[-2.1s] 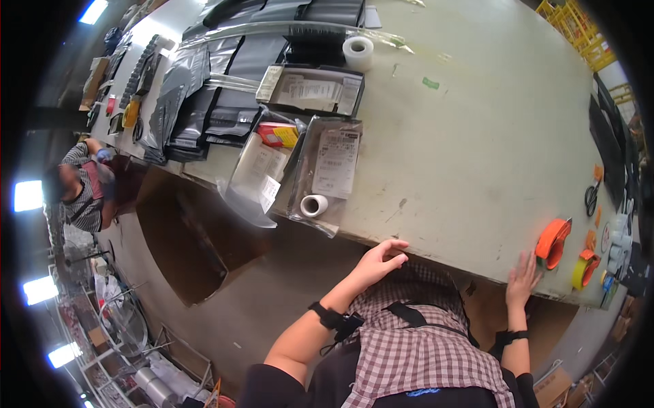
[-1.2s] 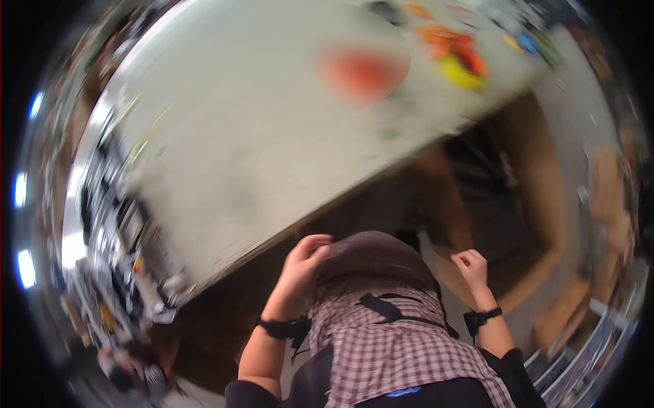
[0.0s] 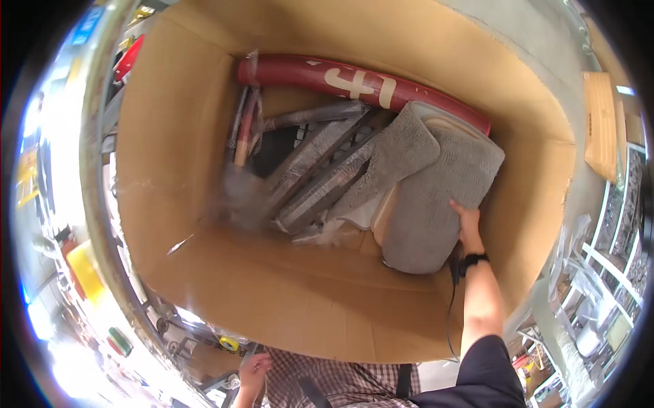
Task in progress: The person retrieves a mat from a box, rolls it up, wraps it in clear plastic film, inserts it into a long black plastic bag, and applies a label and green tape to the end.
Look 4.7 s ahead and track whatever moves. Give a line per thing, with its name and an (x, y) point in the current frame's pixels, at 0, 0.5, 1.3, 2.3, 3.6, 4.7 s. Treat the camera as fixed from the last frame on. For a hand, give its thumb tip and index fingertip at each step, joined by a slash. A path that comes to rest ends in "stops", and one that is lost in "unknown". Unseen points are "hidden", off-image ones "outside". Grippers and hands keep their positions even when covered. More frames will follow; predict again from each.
gray plush mat: (431, 192) (518, 206) outside (201, 362) (212, 369) (212, 369)
beige plush mat: (384, 214) (319, 201) (140, 400) (133, 351) (145, 366) (153, 369)
left hand: (264, 358)/(266, 353) (290, 398)/(293, 383) outside (165, 401)/(157, 394) outside outside/(170, 402)
right hand: (450, 199)/(458, 192) (535, 407)/(565, 354) unknown

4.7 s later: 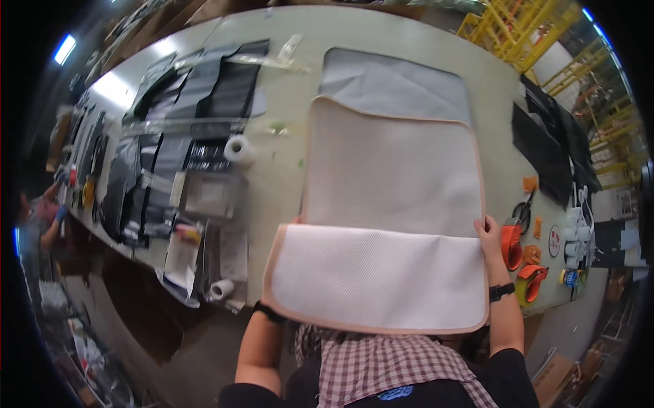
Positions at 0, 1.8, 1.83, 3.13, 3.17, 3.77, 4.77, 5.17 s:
beige plush mat: (388, 214) (394, 195) (396, 197) (399, 192) (397, 192) (397, 195) (392, 206) (394, 190)
left hand: (319, 234)/(310, 210) (284, 258)/(289, 254) (288, 261)/(294, 259) (327, 274)/(336, 267) (323, 273)/(331, 267) (311, 253)/(310, 247) (369, 224)/(366, 213) (390, 187)/(382, 179)
right hand: (475, 217)/(476, 217) (460, 282)/(459, 288) (459, 283)/(457, 289) (427, 285)/(430, 277) (430, 284)/(433, 277) (433, 270)/(439, 272) (407, 229)/(414, 230) (402, 195)/(410, 192)

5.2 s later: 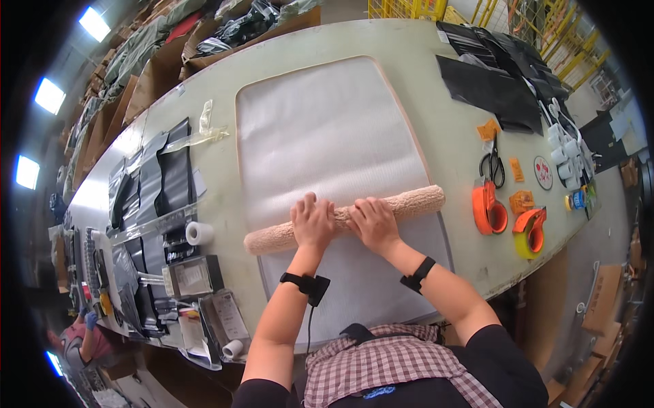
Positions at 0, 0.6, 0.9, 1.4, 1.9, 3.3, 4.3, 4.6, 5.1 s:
gray plush mat: (353, 280) (353, 280) (353, 280) (353, 280) (353, 280) (330, 132) (362, 245) (369, 295) (366, 269)
beige plush mat: (342, 209) (335, 164) (329, 148) (331, 167) (364, 287) (354, 283) (351, 218) (355, 269) (365, 252)
left hand: (338, 208)/(329, 204) (334, 158)/(329, 156) (318, 160)/(312, 138) (289, 181)/(292, 168) (326, 302)/(330, 285) (355, 321)/(362, 309) (318, 284)/(314, 251) (331, 329)/(325, 296) (362, 275)/(345, 260)
right hand: (351, 212)/(358, 205) (341, 141)/(349, 143) (341, 129)/(352, 126) (376, 155)/(371, 147) (390, 291)/(395, 269) (375, 283)/(361, 269) (414, 250)/(410, 230) (416, 305)/(420, 275) (382, 269)/(391, 250)

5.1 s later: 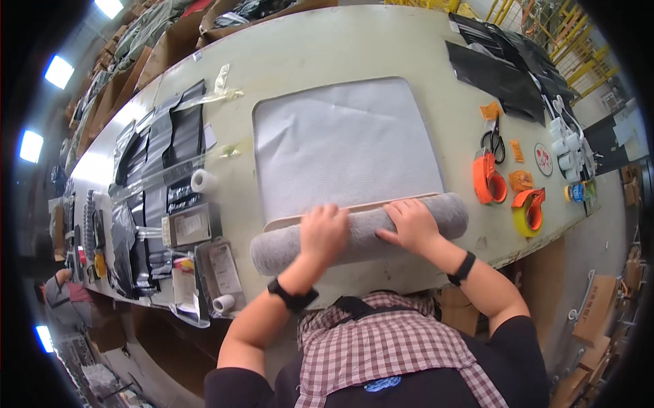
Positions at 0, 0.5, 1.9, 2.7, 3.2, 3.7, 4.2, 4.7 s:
gray plush mat: (363, 234) (358, 161) (362, 257) (373, 263) stops
roll of clear plastic film: (204, 182) (204, 182) (224, 180) (408, 219) (382, 250) (382, 244) (391, 251) (396, 291)
left hand: (359, 229)/(343, 214) (357, 165)/(350, 149) (225, 180)/(217, 175) (396, 224)/(384, 212) (380, 203)/(381, 202) (342, 186)/(343, 188) (366, 187)/(367, 189) (358, 227)/(357, 226)
right hand: (379, 226)/(389, 208) (357, 137)/(361, 130) (387, 274)/(382, 221) (393, 238)/(419, 209) (409, 242)/(413, 211) (404, 250)/(398, 221) (396, 242)/(391, 231) (395, 278)/(397, 271)

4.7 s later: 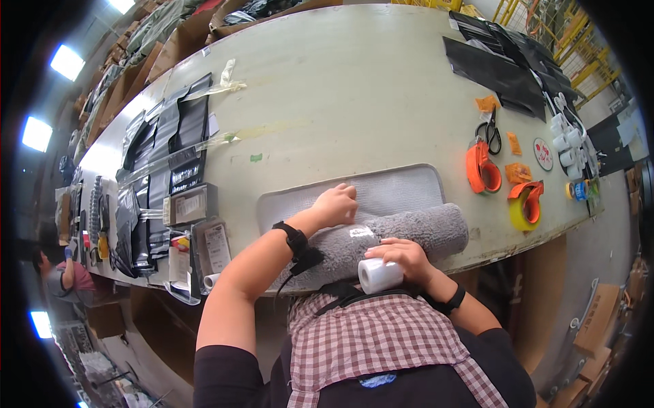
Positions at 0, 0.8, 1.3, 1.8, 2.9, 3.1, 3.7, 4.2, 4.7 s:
gray plush mat: (360, 243) (331, 182) (335, 153) (334, 147) (326, 101) (324, 108) (341, 208) (323, 159) (319, 120)
roll of clear plastic film: (380, 274) (359, 192) (350, 173) (343, 148) (343, 108) (341, 113) (363, 169) (338, 142) (329, 106)
left hand: (349, 214)/(348, 214) (324, 219)/(323, 171) (355, 191)/(336, 150) (352, 168)/(331, 132) (323, 139)/(324, 96) (314, 130)/(321, 97) (326, 251)/(333, 209) (330, 188)/(317, 150) (329, 145)/(315, 102)
right hand: (380, 262)/(381, 254) (358, 193)/(352, 182) (356, 163)/(350, 145) (359, 167)/(354, 141) (336, 126)/(338, 106) (333, 136)/(335, 112) (362, 185)/(357, 182) (351, 144)/(348, 148) (325, 119)/(326, 106)

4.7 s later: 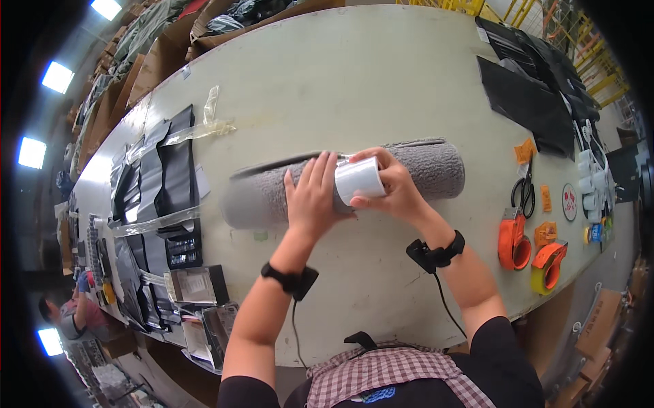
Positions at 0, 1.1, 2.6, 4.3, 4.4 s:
gray plush mat: (342, 186) (401, 262) (422, 269) stops
roll of clear plastic film: (359, 181) (536, 218) hidden hidden hidden
clear plastic bag: hidden hidden (316, 233) (345, 262) (371, 291)
left hand: (353, 213)/(337, 160) (381, 273)/(410, 244) (327, 274)/(325, 272) (330, 279)/(330, 274) (361, 321)/(361, 318)
right hand: (354, 201)/(354, 179) (527, 212)/(539, 209) (360, 393)/(374, 383) (394, 391)/(393, 389) (403, 390)/(403, 387)

